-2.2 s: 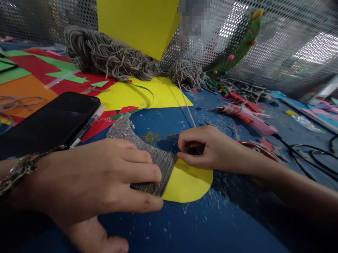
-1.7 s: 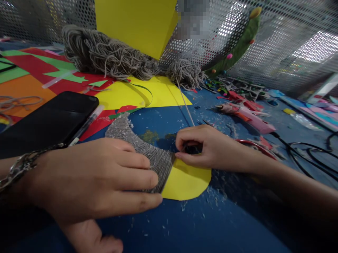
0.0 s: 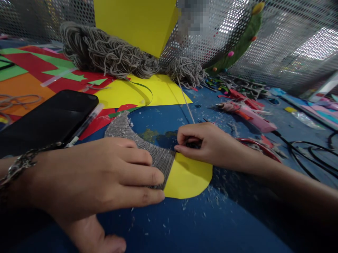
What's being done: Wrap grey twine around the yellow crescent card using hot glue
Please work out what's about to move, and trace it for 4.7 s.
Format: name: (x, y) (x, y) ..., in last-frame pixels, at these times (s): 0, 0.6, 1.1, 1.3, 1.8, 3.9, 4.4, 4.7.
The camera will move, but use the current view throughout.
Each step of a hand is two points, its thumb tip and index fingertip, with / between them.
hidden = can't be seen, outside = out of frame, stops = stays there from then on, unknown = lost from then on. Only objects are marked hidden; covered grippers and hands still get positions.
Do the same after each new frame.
scissors with red and yellow handles: (255, 148) (255, 148) (255, 148) (255, 148) (255, 148) hidden (237, 191) (222, 207)
grey twine strand: (191, 115) (191, 115) (192, 115) (192, 115) (193, 115) (197, 119) stops
left hand: (122, 225)/(162, 202) (122, 233)/(162, 203) (133, 209)/(165, 202) (133, 234)/(170, 198) outside/(164, 185) (157, 179)/(151, 184) (156, 178)/(151, 186) (156, 176)/(150, 186)

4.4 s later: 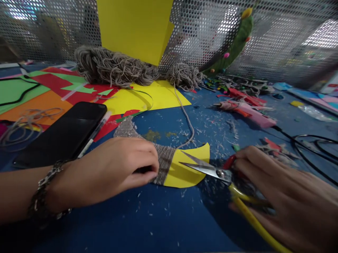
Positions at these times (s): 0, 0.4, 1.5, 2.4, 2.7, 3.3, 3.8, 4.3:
yellow crescent card wrapped in grey twine: (161, 163) (161, 162) (162, 161) (161, 155) (163, 153) stops
scissors with red and yellow handles: (231, 181) (217, 196) (194, 185) (208, 174) (229, 158) (244, 145) (255, 136) (255, 136)
grey twine strand: (192, 129) (192, 129) (192, 129) (192, 129) (192, 129) (192, 129) (190, 112) (189, 110)
left hand: (157, 170)/(153, 177) (157, 168)/(153, 177) (159, 168)/(157, 174) (155, 144)/(151, 148) (155, 141)/(151, 146) (159, 119)/(149, 119) (171, 134)/(163, 131) (173, 157)/(171, 141)
right hand: (231, 195)/(230, 181) (221, 209)/(221, 196) (198, 192)/(204, 185) (214, 179)/(213, 176) (227, 167)/(237, 170) unknown

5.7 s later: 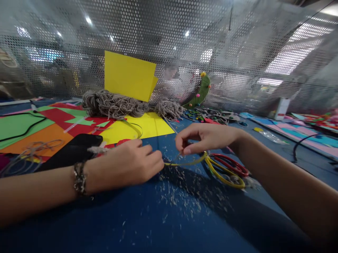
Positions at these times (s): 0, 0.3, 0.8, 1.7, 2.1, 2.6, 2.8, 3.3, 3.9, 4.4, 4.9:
yellow crescent card wrapped in grey twine: (153, 161) (148, 170) (145, 170) (149, 171) (148, 174) (146, 178) stops
pink hot glue gun: (213, 137) (213, 137) (213, 137) (215, 135) (217, 125) (184, 154) (182, 157) (180, 159) (182, 157) (182, 153) (183, 149)
grey twine strand: (176, 134) (173, 141) (163, 135) (158, 147) (157, 147) (154, 149) stops
left hand: (152, 160)/(151, 164) (138, 187)/(149, 181) (162, 181)/(162, 182) (160, 175)/(156, 178) (157, 174)/(153, 178) (151, 178)/(146, 183) (151, 177)/(145, 184) (151, 175)/(145, 184) (149, 178)/(143, 185) stops
right hand: (181, 154)/(184, 156) (170, 166)/(171, 167) (159, 158)/(156, 162) (213, 140)/(222, 141) (222, 134)/(226, 135) (187, 168)/(187, 150) (188, 170)/(185, 154) (188, 168)/(184, 155) (188, 164)/(185, 153) (189, 161)/(185, 150) (190, 157)/(187, 147)

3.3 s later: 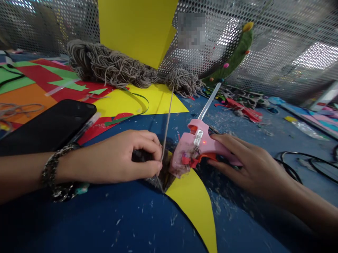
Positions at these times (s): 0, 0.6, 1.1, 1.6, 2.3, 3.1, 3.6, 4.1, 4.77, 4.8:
pink hot glue gun: (199, 145) (201, 143) (202, 138) (203, 134) (208, 128) (244, 118) (247, 123) stops
grey twine strand: (166, 129) (167, 130) (167, 129) (167, 130) (167, 130) (168, 127) (168, 124) (188, 123) (184, 123) (184, 123)
left hand: (160, 165)/(151, 174) (157, 167)/(148, 176) (157, 168)/(149, 177) (159, 169)/(148, 177) (160, 168)/(146, 176) (164, 168)/(155, 175) (167, 165)/(161, 169) (160, 169)/(158, 174) (150, 209)/(161, 198) (150, 209)/(161, 198)
right hand: (210, 159)/(205, 141) (210, 154)/(206, 139) (211, 149)/(206, 135) (213, 145)/(208, 131) (215, 141)/(212, 128) (241, 125)/(254, 131) (197, 149)/(179, 132) (171, 167)/(172, 166) (167, 164)/(178, 162) (168, 164)/(179, 162)

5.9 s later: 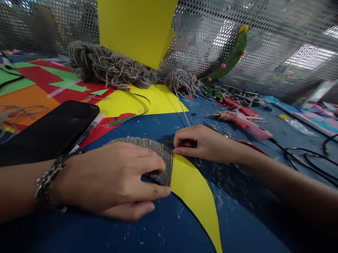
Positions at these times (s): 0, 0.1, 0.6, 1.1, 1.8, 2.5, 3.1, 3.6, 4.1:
left hand: (153, 199)/(166, 193) (153, 204)/(166, 200) (170, 197)/(145, 205) (169, 179)/(146, 187) (158, 153)/(125, 168) unknown

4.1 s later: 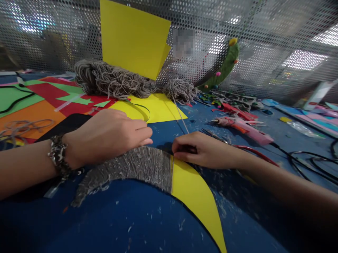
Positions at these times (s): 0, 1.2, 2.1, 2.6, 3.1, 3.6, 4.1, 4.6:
yellow crescent card wrapped in grey twine: (157, 167) (157, 167) (158, 167) (158, 167) (159, 173) stops
left hand: (153, 139)/(136, 141) (144, 138)/(142, 146) (160, 163)/(133, 162) (160, 151)/(153, 145) (160, 175)/(164, 156) (159, 176)/(176, 163) (160, 176)/(174, 180) (156, 174)/(172, 183)

